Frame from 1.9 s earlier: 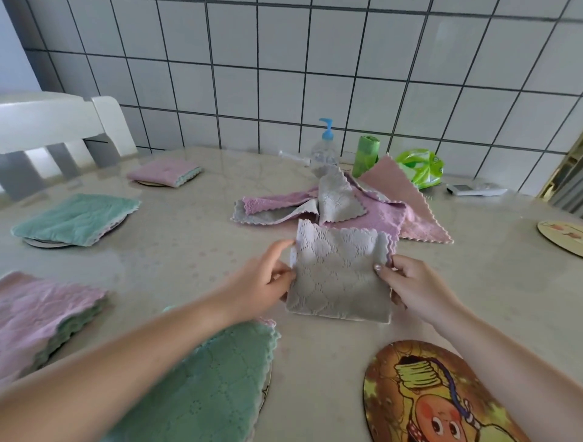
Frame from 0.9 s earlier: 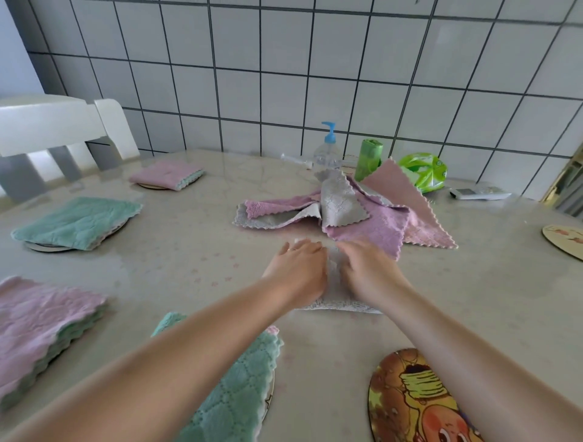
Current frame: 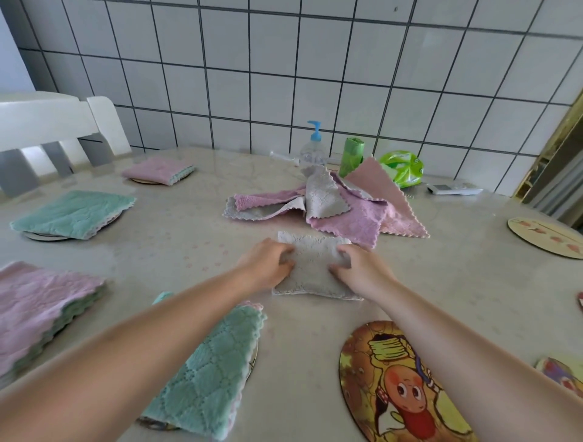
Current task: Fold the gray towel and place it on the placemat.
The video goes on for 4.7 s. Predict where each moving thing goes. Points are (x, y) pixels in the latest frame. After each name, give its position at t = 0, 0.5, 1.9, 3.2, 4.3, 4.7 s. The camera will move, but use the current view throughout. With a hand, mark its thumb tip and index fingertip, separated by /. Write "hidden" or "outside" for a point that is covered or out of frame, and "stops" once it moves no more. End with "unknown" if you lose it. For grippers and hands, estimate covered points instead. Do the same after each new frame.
gray towel: (315, 266) (367, 308) (401, 378) (394, 339) stops
gray towel: (344, 208) (344, 208) (344, 208) (344, 208) (328, 180) (307, 167)
left hand: (292, 261)/(292, 247) (338, 311)/(331, 253) (408, 392)/(387, 321) (318, 224)/(317, 216) (239, 121)/(245, 126) (231, 58)/(232, 65)
right hand: (328, 263)/(336, 246) (388, 292)/(383, 269) (415, 375)/(413, 327) (338, 241)/(333, 232) (400, 124)/(395, 109) (410, 97)/(410, 99)

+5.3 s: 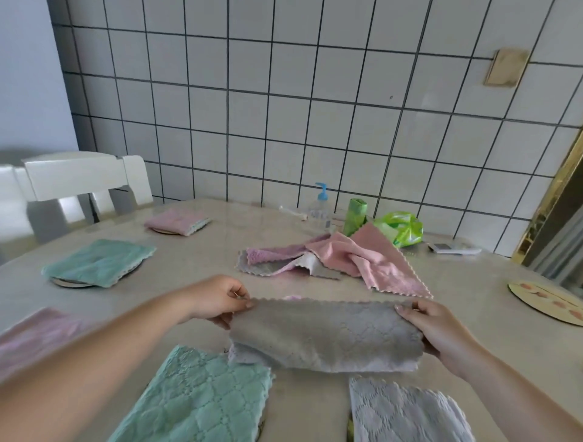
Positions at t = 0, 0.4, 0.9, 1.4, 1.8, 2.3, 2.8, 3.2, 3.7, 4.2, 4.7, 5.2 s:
gray towel: (326, 335) (323, 338) (323, 330) (320, 328) (322, 321) (320, 324) (318, 314) (311, 313) (310, 314) (301, 303) (324, 290) (323, 282)
left hand: (257, 301)/(250, 306) (263, 300)/(259, 300) (263, 297)/(260, 297) (260, 297)/(258, 293) (258, 287)/(257, 284) (262, 289)/(258, 290) (289, 283)/(292, 276) (306, 300)/(294, 276) (281, 296)/(280, 275) (306, 328)/(308, 334) (305, 303)/(317, 302) (290, 273)/(293, 258)
right hand: (393, 308)/(392, 315) (383, 311)/(383, 317) (379, 296)/(384, 307) (363, 302)/(366, 299) (367, 294)/(362, 292) (366, 287)/(368, 291) (347, 279)/(344, 264) (312, 301)/(317, 282) (343, 290)/(345, 280) (310, 290)/(308, 282) (328, 257)/(327, 251) (347, 264)/(332, 245)

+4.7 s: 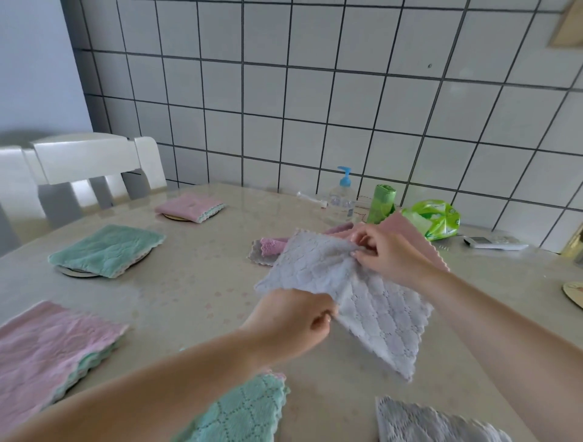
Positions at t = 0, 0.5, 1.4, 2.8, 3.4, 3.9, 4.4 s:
gray towel: (346, 290) (347, 282) (340, 317) (334, 313) (329, 316) (330, 315) (351, 320)
left hand: (325, 308)/(339, 306) (308, 271)/(312, 255) (299, 314)/(322, 311) (306, 291)/(307, 280) (322, 306)/(310, 277) (297, 305)/(301, 287) (317, 314)/(318, 274)
right hand: (352, 253)/(352, 247) (375, 262)/(358, 239) (387, 339)/(362, 326) (376, 288)/(377, 291) (330, 305)/(343, 281) (351, 316)/(351, 291) (377, 310)/(373, 283)

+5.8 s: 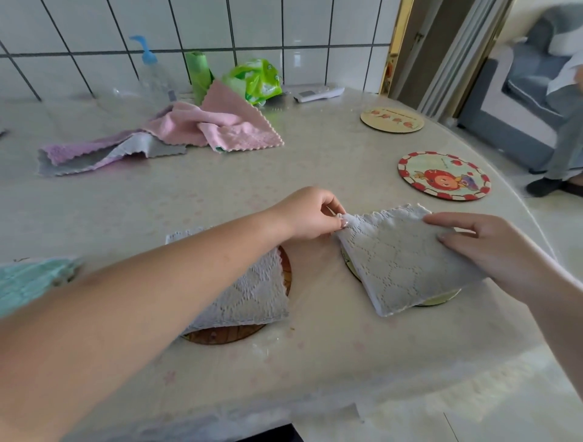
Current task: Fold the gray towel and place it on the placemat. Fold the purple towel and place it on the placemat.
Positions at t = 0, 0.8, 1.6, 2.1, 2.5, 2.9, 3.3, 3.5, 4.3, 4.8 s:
gray towel: (407, 258) (409, 268) (367, 255) hidden hidden hidden hidden hidden hidden hidden
purple towel: (108, 152) (108, 152) (108, 152) (108, 152) (115, 119) (74, 92) (70, 82) (31, 28) (114, 201) (132, 194)
left hand: (348, 221)/(345, 218) (398, 245)/(384, 220) (215, 175)/(222, 178) (107, 179)/(117, 180) (72, 123)/(84, 106) outside outside outside outside (34, 176)/(20, 186)
right hand: (435, 233)/(420, 215) (404, 229)/(394, 206) (261, 182)/(256, 174) (140, 175)/(137, 164) (133, 113)/(130, 102) (135, 24)/(116, 7) outside/(128, 6) outside (189, 166)/(190, 175) (179, 144)/(186, 153)

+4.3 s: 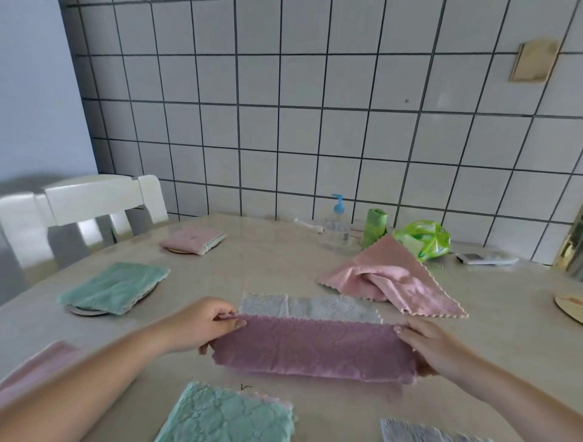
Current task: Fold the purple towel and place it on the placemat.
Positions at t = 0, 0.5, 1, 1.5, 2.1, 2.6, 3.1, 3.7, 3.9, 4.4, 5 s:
purple towel: (314, 342) (313, 327) (316, 323) (314, 324) (305, 323) (298, 324) (297, 317) (311, 326) (300, 329) (293, 327) (298, 291)
left hand: (242, 319)/(222, 328) (254, 294)/(243, 300) (256, 293)/(246, 297) (248, 290)/(242, 278) (292, 317)/(282, 293) (244, 313)/(238, 295) (305, 339)/(311, 342) (277, 334)/(286, 337) (257, 303)/(266, 306) (250, 327)/(265, 334) (260, 308)/(266, 310)
right hand: (395, 332)/(391, 340) (371, 297)/(378, 308) (367, 294)/(377, 303) (371, 290)/(368, 285) (312, 318)/(319, 296) (342, 318)/(353, 298) (312, 294)/(310, 297) (318, 292)/(322, 297) (325, 304)/(325, 306) (338, 331)/(307, 319) (324, 295)/(336, 310)

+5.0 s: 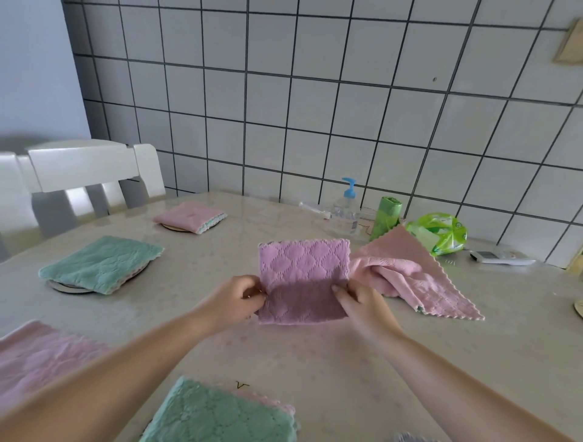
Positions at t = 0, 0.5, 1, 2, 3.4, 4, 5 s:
purple towel: (303, 281) (298, 291) (297, 293) (295, 296) (458, 437) outside outside
left hand: (261, 297)/(268, 300) (264, 286)/(277, 277) (268, 276)/(273, 263) (269, 299)/(265, 283) (395, 413)/(418, 385) outside outside
right hand: (333, 287)/(345, 305) (325, 280)/(332, 294) (320, 271)/(322, 263) (324, 307)/(326, 282) outside/(509, 409) outside outside

